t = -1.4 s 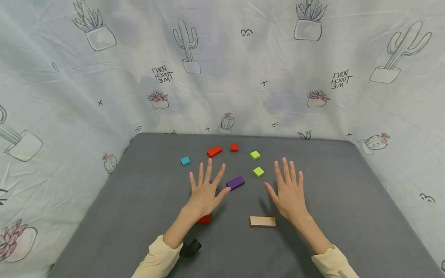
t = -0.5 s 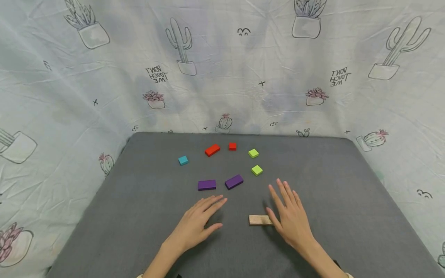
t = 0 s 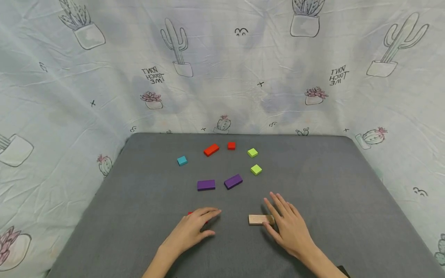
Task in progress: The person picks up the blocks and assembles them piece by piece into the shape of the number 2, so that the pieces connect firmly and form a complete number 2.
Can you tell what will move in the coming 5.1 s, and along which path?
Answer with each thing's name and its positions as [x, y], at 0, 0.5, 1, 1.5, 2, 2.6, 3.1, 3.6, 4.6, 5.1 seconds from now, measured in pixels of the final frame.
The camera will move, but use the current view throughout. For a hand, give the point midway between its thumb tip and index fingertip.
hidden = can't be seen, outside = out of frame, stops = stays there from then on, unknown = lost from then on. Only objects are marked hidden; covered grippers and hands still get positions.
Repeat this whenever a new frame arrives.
large red rectangular block: [197, 217] [198, 217] [201, 219] [202, 221] [205, 221] stops
natural wood rectangular block: [261, 220] [261, 220] [261, 220] [261, 220] [261, 220] [261, 220] [261, 220] [258, 218] [243, 220] [239, 222]
left hand: [215, 225] [205, 220] [207, 224] [208, 225] stops
right hand: [262, 213] [262, 224] [262, 223] [262, 223] [262, 224] [262, 224] [258, 226] [255, 221] [241, 223] [237, 225]

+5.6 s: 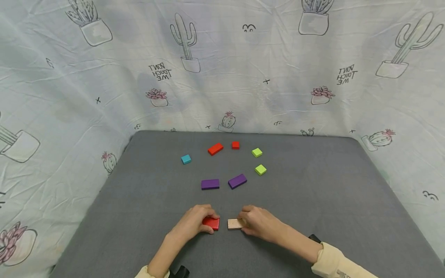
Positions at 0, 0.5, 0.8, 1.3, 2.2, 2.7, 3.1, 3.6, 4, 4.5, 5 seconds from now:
natural wood rectangular block: [241, 224] [237, 225] [235, 225] [231, 226] [230, 225] hidden hidden hidden hidden hidden hidden
left hand: [214, 229] [214, 229] [214, 228] [214, 229] [214, 227] [211, 226] [213, 228] [205, 194] [198, 194] [208, 188] [210, 188]
right hand: [238, 227] [235, 228] [233, 229] [230, 230] [217, 230] stops

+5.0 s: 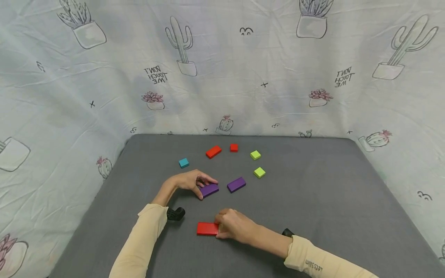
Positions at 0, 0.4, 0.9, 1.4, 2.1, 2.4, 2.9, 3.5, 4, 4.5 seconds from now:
purple rectangular block: [209, 190] [209, 190] [210, 192] [207, 198] [210, 204] [211, 205] [211, 206] [211, 211] stops
left hand: [208, 192] [208, 191] [208, 194] [206, 200] [209, 207] [210, 208] [212, 206] [212, 211] stops

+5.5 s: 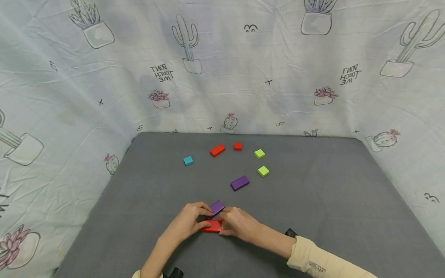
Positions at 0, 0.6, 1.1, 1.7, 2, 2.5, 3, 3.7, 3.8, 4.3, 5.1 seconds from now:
purple rectangular block: [240, 183] [240, 183] [238, 180] [236, 178] [235, 178] [228, 185] [231, 193] [230, 186] [228, 185] [222, 184] [221, 187]
left hand: [209, 223] [211, 223] [208, 219] [208, 219] [207, 219] [207, 219] [207, 219] [206, 215] stops
right hand: [216, 231] [232, 192] [234, 183] [232, 181] [231, 181] [224, 188] [227, 197] [227, 188] [225, 187] [219, 186] [217, 190]

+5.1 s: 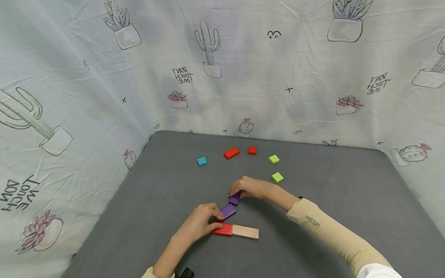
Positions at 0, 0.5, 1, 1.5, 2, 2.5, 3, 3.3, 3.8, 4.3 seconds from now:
lime green square block: [277, 178] [277, 178] [277, 178] [277, 178] [277, 178] [277, 178] [280, 168] [283, 159] [279, 154] [268, 158]
right hand: [232, 200] [233, 200] [233, 201] [234, 201] [265, 178] [275, 179] [280, 171] [282, 162] [277, 157] [268, 161]

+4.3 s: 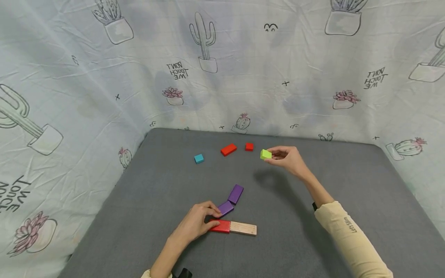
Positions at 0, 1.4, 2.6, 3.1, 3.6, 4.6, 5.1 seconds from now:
lime green square block: [266, 154] [250, 168] [243, 179] [240, 180] stops
right hand: [265, 158] [249, 171] [242, 181] [239, 182] [238, 181] [267, 154] [270, 154]

